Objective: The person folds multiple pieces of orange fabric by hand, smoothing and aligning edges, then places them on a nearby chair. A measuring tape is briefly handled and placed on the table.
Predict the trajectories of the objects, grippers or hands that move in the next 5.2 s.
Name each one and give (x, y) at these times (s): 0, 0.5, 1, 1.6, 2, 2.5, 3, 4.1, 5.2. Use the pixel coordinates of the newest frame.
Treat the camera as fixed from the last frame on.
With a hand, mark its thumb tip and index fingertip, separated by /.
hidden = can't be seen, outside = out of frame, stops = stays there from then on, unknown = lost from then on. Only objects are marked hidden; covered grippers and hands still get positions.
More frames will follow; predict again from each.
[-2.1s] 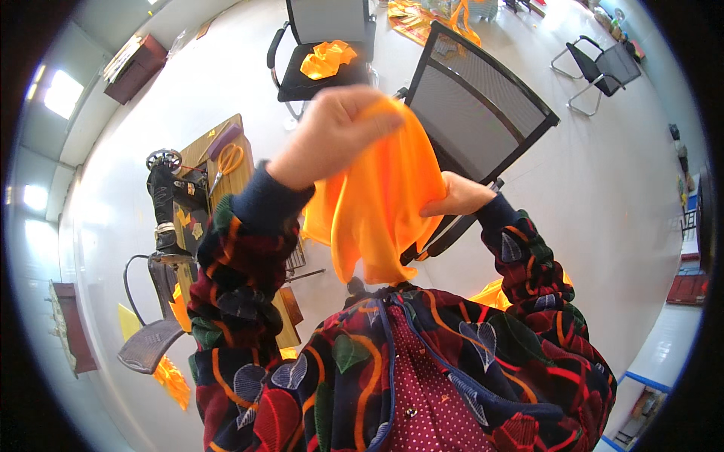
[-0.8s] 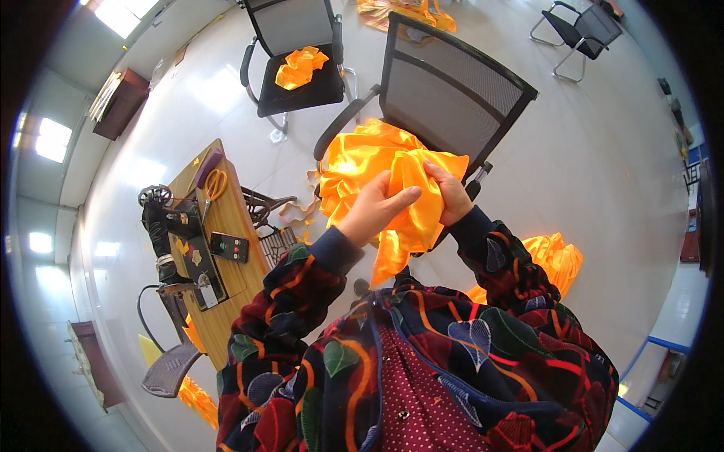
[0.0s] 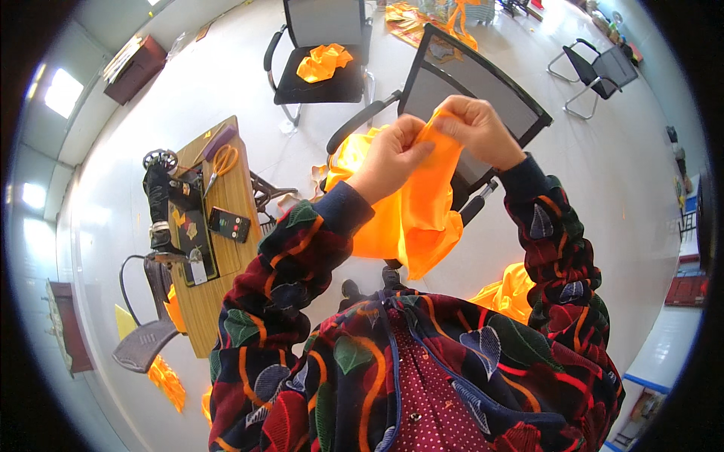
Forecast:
orange satin fabric: (407, 203) (402, 188) (391, 174) (394, 173) (399, 175) (388, 192) (395, 202) (383, 204) (319, 257)
left hand: (431, 145)/(428, 135) (399, 204)/(383, 180) (423, 249)/(415, 224) (360, 234)/(355, 226) (302, 246)/(300, 244) (264, 262)/(275, 263) (313, 229)/(327, 228) (396, 280)/(401, 267) (302, 359)/(300, 352)
right hand: (435, 126)/(434, 125) (444, 29)/(439, 34) outside unknown

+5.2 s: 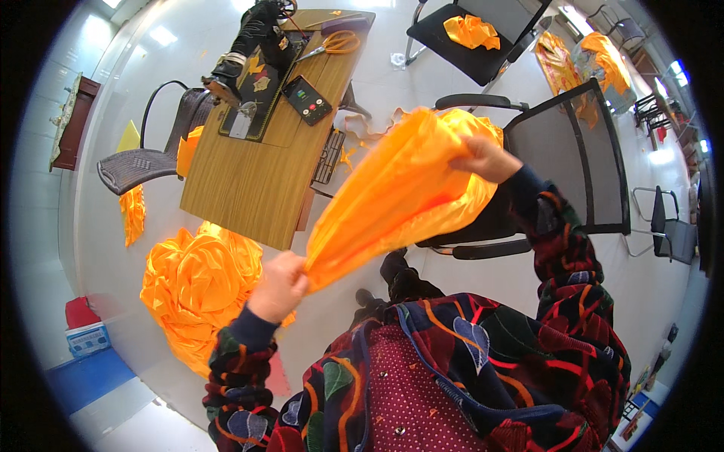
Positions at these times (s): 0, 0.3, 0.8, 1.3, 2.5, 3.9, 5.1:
orange satin fabric: (396, 186) (291, 237) (196, 350) (163, 395) (381, 339) (382, 363) (572, 308)
left hand: (302, 275)/(305, 265) (161, 306)/(163, 301) unknown
right hand: (454, 167)/(444, 152) (503, 170)/(458, 113) unknown

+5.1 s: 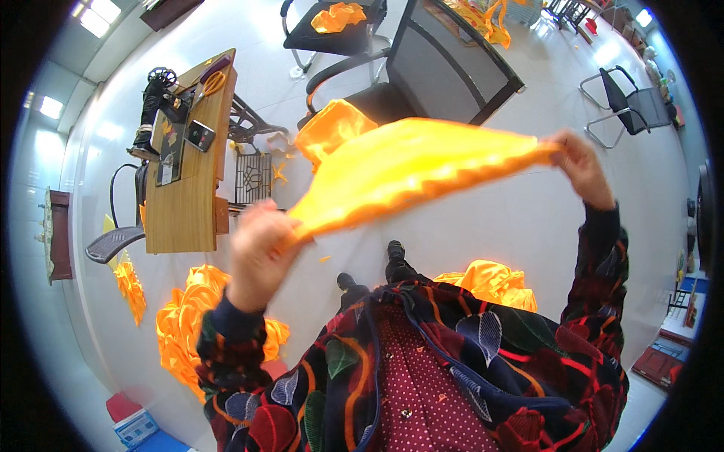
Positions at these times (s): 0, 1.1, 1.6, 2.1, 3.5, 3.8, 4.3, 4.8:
orange satin fabric: (407, 169) (391, 188) (402, 206) (379, 200) (343, 145) (348, 157) (337, 135) (337, 135)
left hand: (308, 237)/(295, 231) (329, 162)/(322, 162) (360, 212)/(365, 217) (332, 190)/(337, 188) (326, 154)/(331, 148) (332, 188)/(322, 192) (275, 84)/(288, 84) unknown
right hand: (551, 153)/(546, 149) (439, 138)/(443, 122) (448, 185)/(445, 192) (435, 168)/(429, 169) (348, 168)/(338, 146) (360, 193)/(355, 171) (382, 212)/(378, 196) (395, 229)/(391, 215)

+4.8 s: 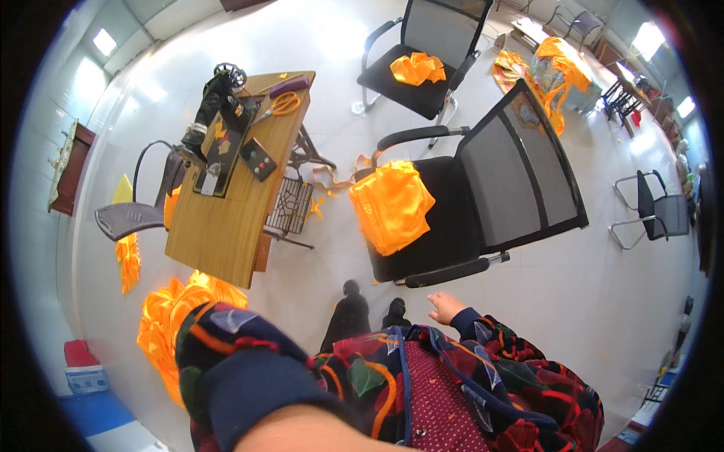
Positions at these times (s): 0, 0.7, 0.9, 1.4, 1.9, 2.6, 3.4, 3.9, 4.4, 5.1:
right hand: (430, 312)/(429, 298) (357, 281)/(357, 265) (339, 264)/(338, 250) (283, 190)/(285, 164) (289, 172)/(289, 168) (289, 174)/(285, 174) (282, 168)/(276, 168) (276, 168)/(268, 167) (278, 171)/(269, 169) (280, 176)/(273, 175)

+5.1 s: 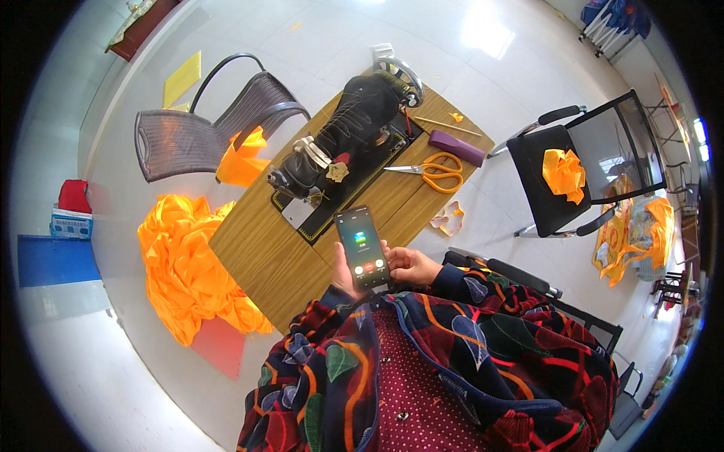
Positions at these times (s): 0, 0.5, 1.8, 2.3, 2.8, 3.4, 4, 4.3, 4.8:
black smartphone: (362, 247) (334, 265) (313, 284) (305, 284) (296, 292) (301, 299) (355, 324) stops
left hand: (335, 241)/(376, 238) (309, 264)/(346, 253) (287, 285)/(321, 270) (280, 284)/(311, 269) (274, 291)/(304, 279) (278, 295)/(311, 289) (329, 311)/(368, 316) (331, 303)/(368, 310) (333, 302)/(367, 317)
right hand: (391, 275)/(382, 261) (351, 218)/(349, 208) (364, 201)/(369, 200) (390, 243)/(401, 245) (370, 276)/(384, 274) (374, 291)/(381, 287) (469, 339)/(472, 335) (494, 403)/(507, 405) (458, 391)/(460, 400)

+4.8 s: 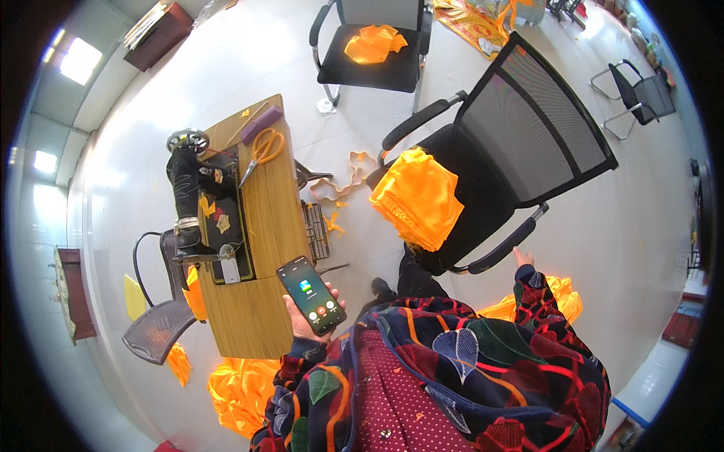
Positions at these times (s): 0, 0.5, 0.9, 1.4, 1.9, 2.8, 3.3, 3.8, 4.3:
black smartphone: (311, 295) (311, 264) (271, 258) (266, 257) (261, 268) (260, 281) hidden hidden hidden
measuring tape: (344, 181) (344, 181) (344, 181) (344, 181) (344, 181) (344, 181) (344, 181) (347, 171) (344, 139)
black mesh-back armchair: (492, 164) (492, 164) (486, 165) (488, 172) (502, 187) (504, 201) stops
left hand: (283, 295)/(317, 280) (283, 263)/(318, 251) (248, 261)/(273, 246) (245, 261)/(258, 251) (240, 268)/(253, 265) (353, 212)/(350, 214) (351, 213)/(345, 211) (351, 215)/(343, 211) (363, 201)/(364, 204)
right hand: (512, 248)/(527, 252) (503, 240)/(502, 247) (502, 241)/(500, 246) (501, 246)/(501, 251) (506, 264)/(504, 269) (432, 135)/(436, 128) (444, 134)/(448, 131) unknown

